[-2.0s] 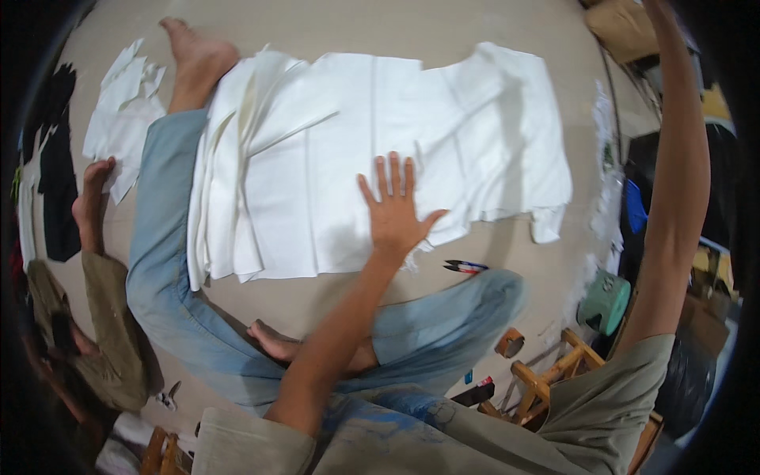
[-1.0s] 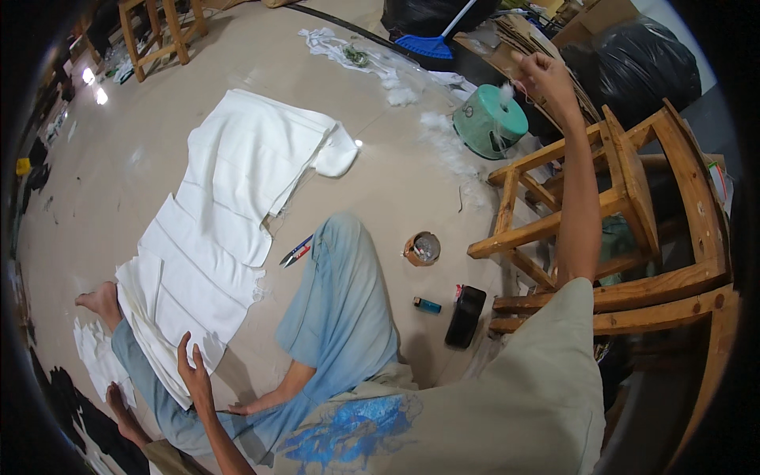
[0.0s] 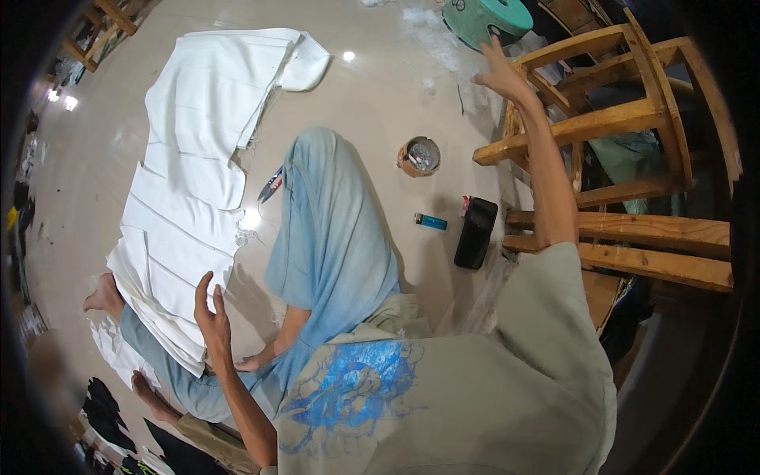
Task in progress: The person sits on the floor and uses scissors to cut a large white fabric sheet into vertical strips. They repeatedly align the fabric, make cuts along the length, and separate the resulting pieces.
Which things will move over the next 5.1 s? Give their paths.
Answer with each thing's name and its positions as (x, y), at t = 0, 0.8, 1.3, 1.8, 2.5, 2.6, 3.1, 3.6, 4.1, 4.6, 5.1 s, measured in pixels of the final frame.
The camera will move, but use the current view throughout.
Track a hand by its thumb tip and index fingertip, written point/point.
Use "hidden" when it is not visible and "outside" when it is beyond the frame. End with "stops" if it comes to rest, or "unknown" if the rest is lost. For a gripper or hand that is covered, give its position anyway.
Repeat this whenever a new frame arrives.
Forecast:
large white fabric sheet: (176, 255) (176, 255) (176, 255) (180, 266) (178, 258) (170, 272) stops
stack of white fabric pieces: (220, 93) (220, 93) (217, 85) (206, 105) stops
red and blue thread snips: (272, 184) (272, 184) (272, 184) (272, 184) (272, 184) (272, 184) (272, 184) (272, 184) (272, 184) (244, 179) (232, 221)
left hand: (216, 287)/(209, 274) (211, 312)/(192, 300) (209, 242)/(183, 235) (159, 309)/(145, 311) (216, 324)/(196, 317) (214, 344)/(197, 337) (214, 348)/(202, 339) (218, 343)/(208, 333) (238, 309)/(240, 297) (241, 297)/(248, 281) (245, 287)/(253, 273)
right hand: (477, 71)/(488, 43) (225, 161)/(225, 154) (197, 145)/(187, 128) (198, 220)/(203, 200) (224, 190)/(230, 182) (216, 193)/(211, 182) (289, 322)/(266, 316) (441, 39)/(449, 25) (284, 163)/(279, 154) (239, 180)/(240, 174) (320, 23)/(333, 22)

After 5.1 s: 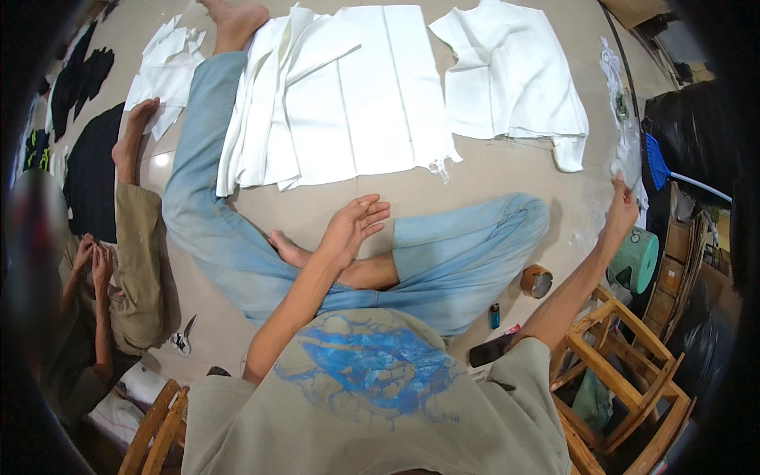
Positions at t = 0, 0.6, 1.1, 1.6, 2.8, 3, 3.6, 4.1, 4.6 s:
large white fabric sheet: (340, 100) (340, 100) (340, 100) (328, 102) (328, 113) (327, 115) (325, 113) (329, 107) (340, 110)
red and blue thread snips: (438, 161) (380, 161) (381, 164) (392, 166) (371, 201) (371, 201) (382, 208) (399, 138) (420, 178)
left hand: (369, 200)/(381, 197) (329, 198)/(340, 192) (347, 169)/(361, 173) (353, 167)/(361, 176) (346, 170)/(360, 178) (345, 171)/(358, 178) (346, 169)/(358, 179) (300, 165)/(298, 139) (325, 204)/(325, 194)
right hand: (616, 177)/(614, 180) (376, 169)/(384, 155) (387, 166)/(381, 156) (392, 163)/(394, 159) (373, 180)/(361, 204) (371, 179)/(362, 205) (383, 189)/(372, 218) (392, 132)/(406, 146) (403, 178)/(397, 188)

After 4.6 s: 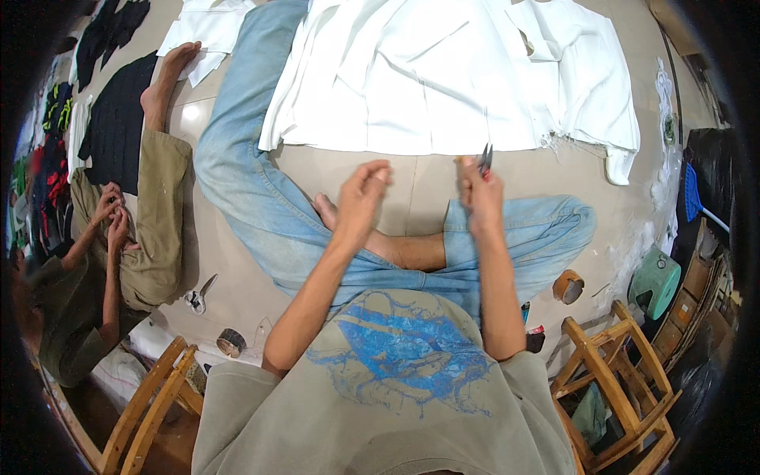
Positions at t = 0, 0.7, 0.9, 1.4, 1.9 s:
red and blue thread snips: (484, 163) (465, 171) (470, 178) (460, 168) (467, 162)
left hand: (384, 173)/(382, 162) (413, 153)/(418, 172) (404, 140)/(411, 162) (397, 147)/(403, 162) (415, 149)/(423, 160)
right hand: (467, 159)/(458, 169) (448, 153)/(440, 159) (454, 162)/(447, 165) (445, 149)/(440, 160) (448, 149)/(450, 165)

